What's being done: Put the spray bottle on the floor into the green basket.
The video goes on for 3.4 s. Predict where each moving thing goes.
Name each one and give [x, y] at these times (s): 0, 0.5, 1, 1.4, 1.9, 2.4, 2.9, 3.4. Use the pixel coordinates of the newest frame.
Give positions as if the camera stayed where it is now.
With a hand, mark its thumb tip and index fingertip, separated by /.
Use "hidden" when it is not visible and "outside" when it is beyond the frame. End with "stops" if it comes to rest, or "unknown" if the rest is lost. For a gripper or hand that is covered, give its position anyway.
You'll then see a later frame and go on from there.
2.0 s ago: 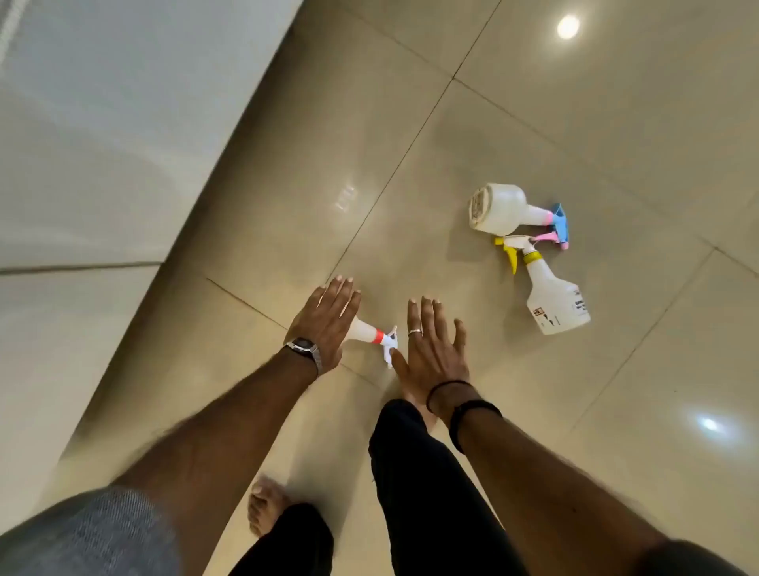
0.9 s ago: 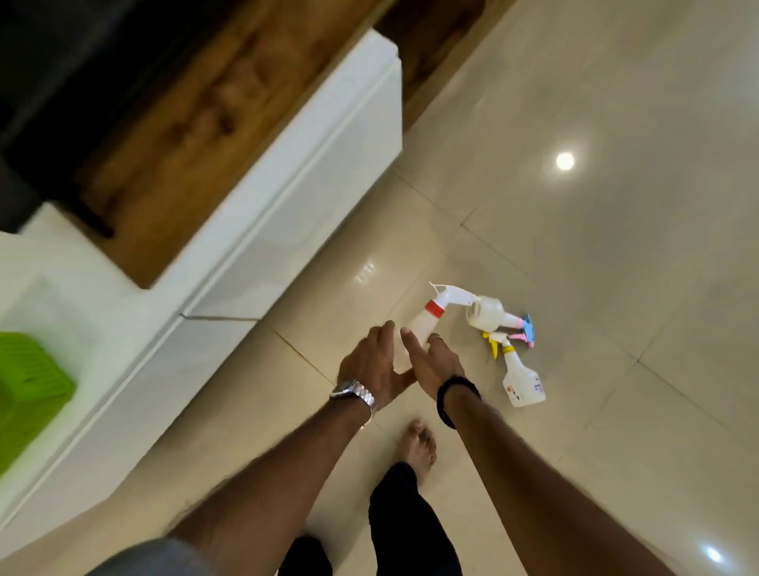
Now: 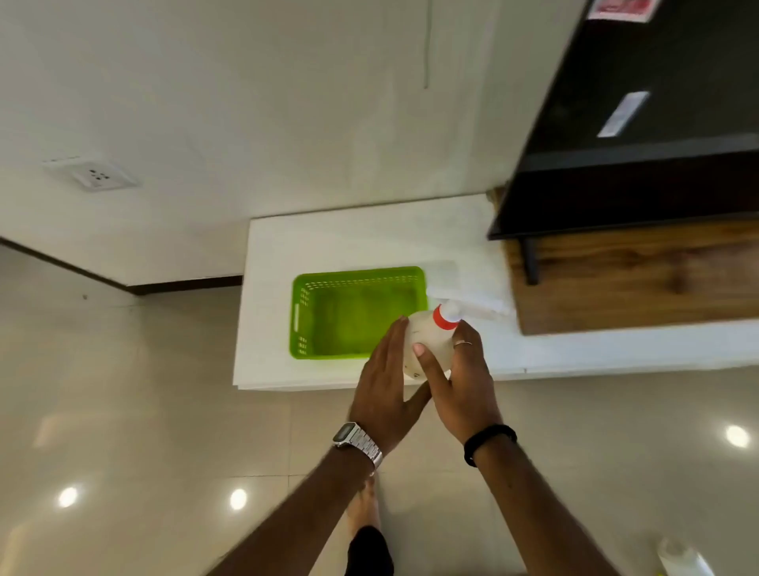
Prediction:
white spray bottle with red collar: [429, 340] [314, 319] [314, 332] stops
left hand: [437, 375]/[401, 320] [318, 351]/[280, 306] [314, 357]/[284, 318] [305, 404]/[269, 377] [532, 520]/[501, 462] outside outside outside
right hand: [422, 344]/[439, 317] [305, 328]/[329, 306] [305, 342]/[334, 310] [360, 395]/[383, 352] outside/[657, 563] outside outside outside

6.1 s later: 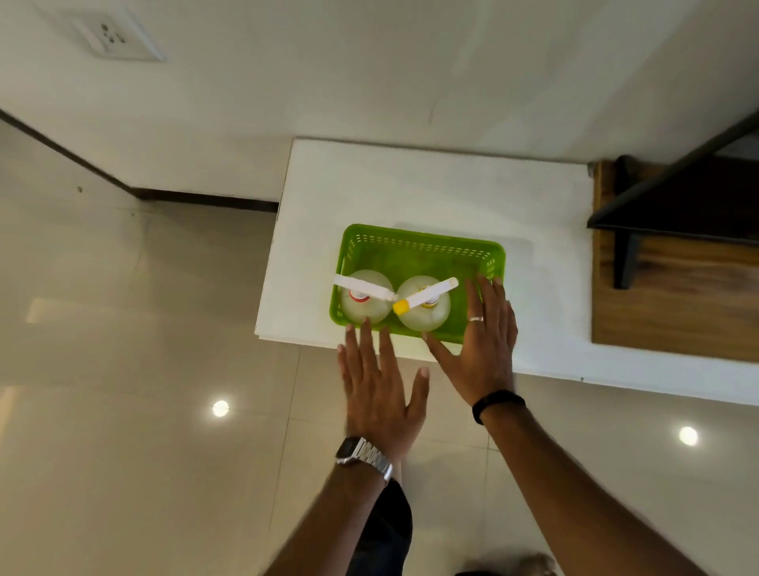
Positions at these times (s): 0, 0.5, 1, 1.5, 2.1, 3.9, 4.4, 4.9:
spray bottle with blue and pink head: [653, 566] [653, 566] [653, 566] [655, 574] outside hidden hidden [469, 274]
left hand: [427, 374]/[386, 331] [533, 514]/[477, 453] outside/[706, 540] outside outside unknown
right hand: [435, 336]/[478, 286] [581, 519]/[603, 464] outside outside outside unknown

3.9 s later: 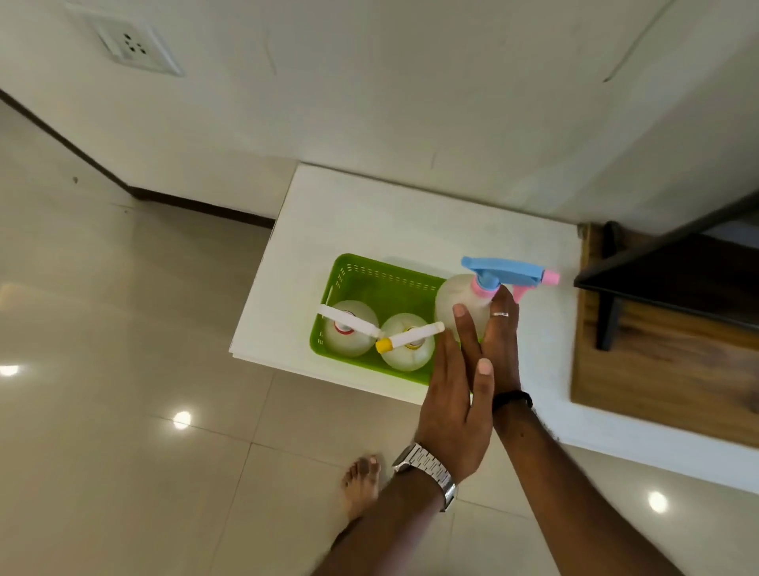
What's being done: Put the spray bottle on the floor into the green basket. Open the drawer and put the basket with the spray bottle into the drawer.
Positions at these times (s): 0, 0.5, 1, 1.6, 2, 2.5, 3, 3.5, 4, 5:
white drawer: [391, 407] [391, 407] [391, 407] [391, 407] [391, 407] [386, 407] [381, 417] [383, 425] [377, 461] [364, 505]

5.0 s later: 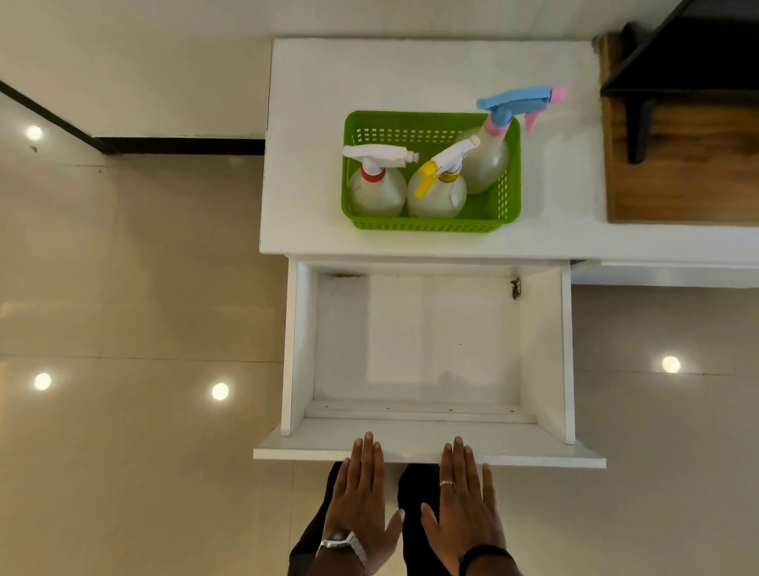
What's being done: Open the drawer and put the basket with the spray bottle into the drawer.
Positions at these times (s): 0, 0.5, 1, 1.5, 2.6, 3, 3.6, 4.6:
white spray bottle with red collar: [376, 189] [376, 189] [376, 189] [365, 265] [359, 389] [339, 386] [324, 392] [337, 384]
spray bottle with yellow trigger: [438, 190] [438, 190] [438, 190] [428, 264] [397, 390] [377, 388] [362, 393] [375, 385]
spray bottle with blue and pink head: [483, 158] [483, 158] [483, 158] [471, 224] [429, 362] [411, 360] [395, 362] [402, 354]
green plastic basket: [432, 171] [432, 171] [429, 170] [419, 243] [394, 376] [374, 375] [358, 380] [371, 371]
left hand: [404, 501]/[372, 439] [313, 204]/[291, 174] [343, 180]/[357, 199] [329, 270]/[342, 283] [333, 390]/[339, 385] [321, 396]/[325, 403] [339, 443]/[305, 412] [293, 431]/[338, 419]
right hand: [421, 494]/[456, 441] [526, 214]/[554, 186] [516, 194]/[508, 178] [513, 269]/[502, 246] [460, 387]/[461, 382] [434, 394]/[436, 381] [414, 415]/[425, 394] [520, 434]/[476, 428]

